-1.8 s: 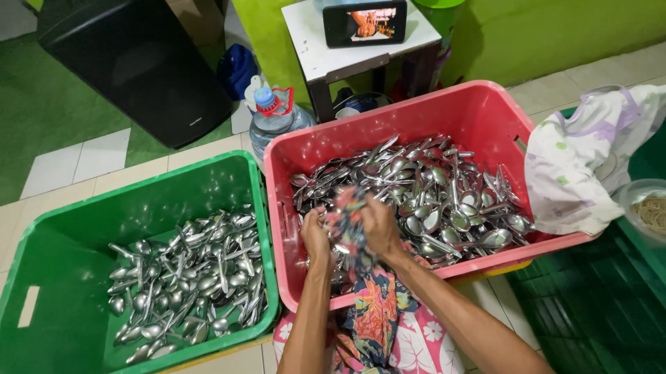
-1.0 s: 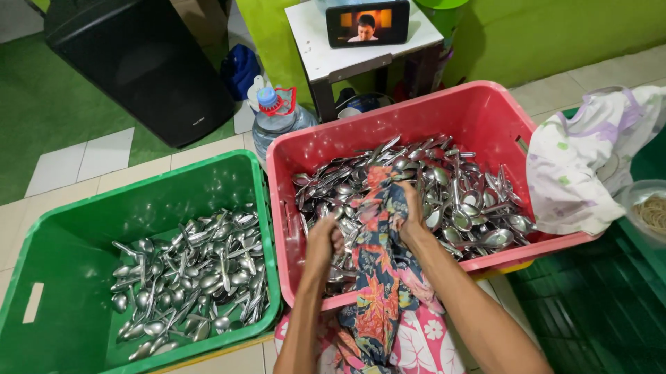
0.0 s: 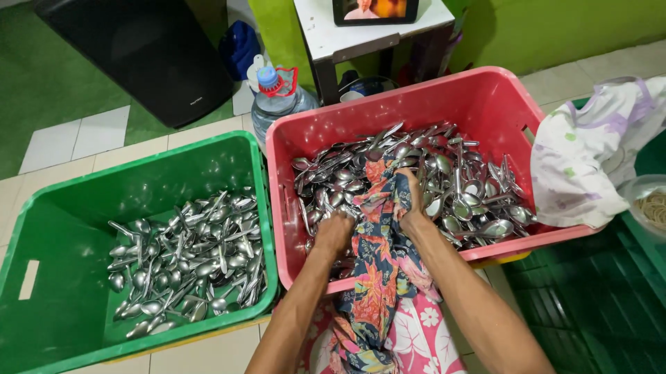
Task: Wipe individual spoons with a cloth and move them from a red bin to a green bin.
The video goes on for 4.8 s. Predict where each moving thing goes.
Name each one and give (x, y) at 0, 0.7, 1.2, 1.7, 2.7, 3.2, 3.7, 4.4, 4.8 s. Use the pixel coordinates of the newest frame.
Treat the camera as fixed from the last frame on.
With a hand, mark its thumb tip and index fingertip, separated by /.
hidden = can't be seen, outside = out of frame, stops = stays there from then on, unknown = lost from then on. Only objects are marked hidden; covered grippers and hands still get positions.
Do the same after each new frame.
floral cloth: (379, 262) (380, 260) (376, 255) (381, 253) (376, 262) (374, 270) (374, 274) (371, 272) (378, 265)
bunch of metal spoons: hidden hidden hidden (317, 203) (347, 206) (344, 208) (345, 208) (329, 204) (354, 202)
left hand: (345, 232)/(350, 229) (352, 230)/(351, 228) (343, 230)/(341, 227) (321, 221)/(317, 210) (346, 219)/(350, 234) (341, 216)/(346, 230) (339, 216)/(347, 232) (330, 212)/(338, 220) (341, 216)/(347, 227)
right hand: (396, 170)/(393, 180) (396, 169)/(383, 184) (364, 193)/(375, 186) (386, 169)/(400, 159) (378, 175)/(380, 165) (365, 186)/(364, 178) (363, 189)/(358, 180) (351, 196)/(334, 185) (383, 179)/(377, 170)

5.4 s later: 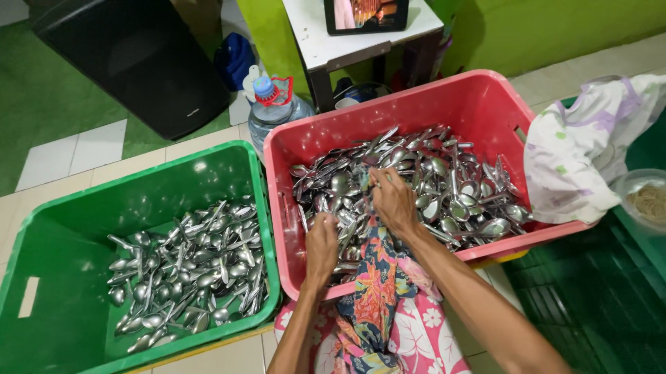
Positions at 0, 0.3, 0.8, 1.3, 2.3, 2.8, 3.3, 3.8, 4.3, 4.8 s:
bunch of metal spoons: (335, 204) (339, 207) (362, 193) (366, 195) (367, 192) (341, 193) (329, 191) (320, 187) (347, 193) (348, 196)
left hand: (329, 222)/(337, 227) (330, 220)/(337, 223) (373, 229)/(356, 206) (373, 243)/(364, 246) (360, 235)/(359, 230) (348, 193)/(338, 187) (323, 180)/(335, 190) (302, 187)/(308, 187) (335, 209)/(341, 207) (328, 213)/(339, 211)
right hand: (378, 189)/(369, 177) (357, 194)/(352, 184) (359, 196)/(362, 198) (352, 186)/(359, 190) (365, 187)/(370, 191) (342, 207)/(346, 207) (346, 220)/(350, 219) (343, 210)/(361, 214) (358, 184)/(366, 175) (374, 173)/(370, 171)

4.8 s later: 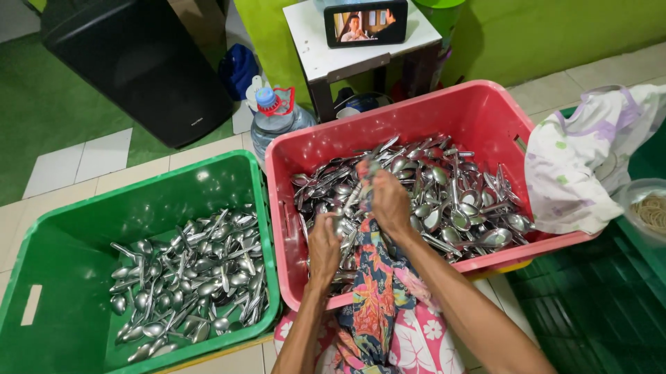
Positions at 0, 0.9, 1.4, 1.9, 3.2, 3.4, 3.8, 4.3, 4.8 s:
bunch of metal spoons: (348, 204) (342, 219) (371, 222) (357, 229) (344, 222) (339, 224) (335, 218) (326, 208) (338, 210)
left hand: (327, 221)/(338, 218) (328, 217)/(338, 212) (361, 229)/(368, 233) (349, 237)/(356, 239) (338, 234)/(341, 208) (330, 225)/(338, 220) (337, 240)/(344, 229) (332, 233)/(336, 232) (330, 237)/(341, 235)
right hand: (373, 181)/(369, 179) (323, 198)/(327, 201) (377, 185)/(377, 185) (377, 181)/(376, 180) (352, 224)/(350, 216) (356, 218)/(354, 211) (359, 209)/(360, 196) (337, 225)/(335, 218) (380, 189)/(379, 191)

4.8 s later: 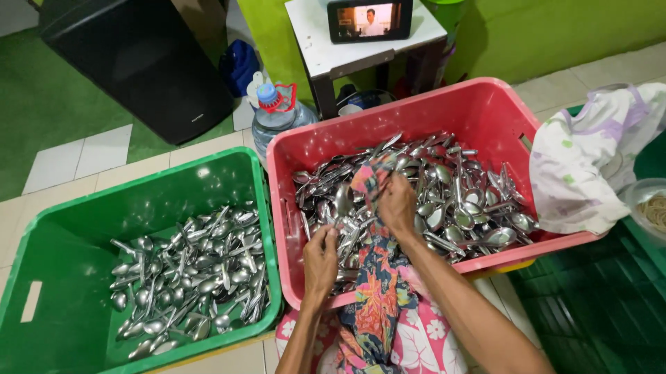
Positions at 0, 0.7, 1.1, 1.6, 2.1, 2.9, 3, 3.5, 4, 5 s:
floral cloth: (379, 275) (379, 276) (379, 275) (374, 274) (372, 280) (374, 289) (373, 290) (370, 253) (372, 242) (391, 242)
bunch of metal spoons: (339, 210) (354, 222) (350, 211) (350, 233) (326, 197) (315, 185) hidden hidden hidden hidden
left hand: (332, 237)/(342, 235) (359, 232)/(368, 237) (350, 226)/(362, 236) (348, 237)/(350, 249) (318, 197)/(331, 200) (296, 174)/(313, 174) (266, 163)/(281, 165) (336, 198)/(342, 190) (312, 169)/(331, 183) (386, 189)/(371, 176)
right hand: (382, 188)/(381, 191) (373, 189)/(371, 205) (348, 203)/(349, 206) (353, 215)/(354, 211) (339, 238)/(332, 218) (342, 237)/(339, 225) (347, 228)/(338, 208) (385, 177)/(370, 190) (410, 152)/(398, 164) (399, 158)/(391, 145)

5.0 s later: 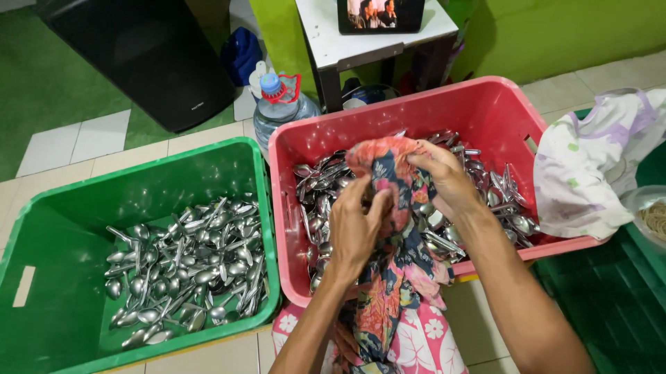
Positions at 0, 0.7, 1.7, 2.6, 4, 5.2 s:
floral cloth: (393, 244) (394, 249) (409, 251) (404, 264) (392, 269) (384, 277)
bunch of metal spoons: hidden hidden hidden hidden (329, 202) (346, 217)
left hand: (390, 190)/(375, 176) (368, 202)/(369, 186) (418, 224)/(414, 198) (354, 237)/(345, 233) (327, 229)/(333, 231) (346, 232)/(353, 235)
right hand: (404, 159)/(396, 146) (416, 157)/(404, 154) (408, 186)/(408, 168) (419, 194)/(415, 191) (401, 201)/(399, 179) (369, 195)/(369, 189)

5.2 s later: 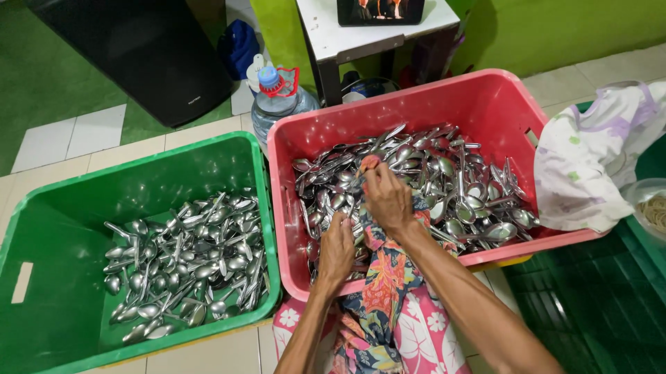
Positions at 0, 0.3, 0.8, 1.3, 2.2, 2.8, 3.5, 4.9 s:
bunch of metal spoons: (348, 210) (342, 207) (343, 206) (330, 209) (352, 211) (339, 204) (373, 190) (343, 184)
left hand: (347, 225)/(354, 228) (346, 223)/(353, 226) (344, 226)/(351, 229) (327, 224)/(345, 229) (347, 224)/(359, 229) (333, 222)/(343, 221) (373, 238)/(373, 230) (334, 168)/(348, 179)
right hand: (370, 188)/(370, 182) (358, 200)/(354, 192) (361, 202)/(358, 192) (383, 190)/(388, 172) (385, 190)/(376, 175) (380, 197)/(373, 184) (377, 183)/(375, 190) (350, 212)/(347, 216)

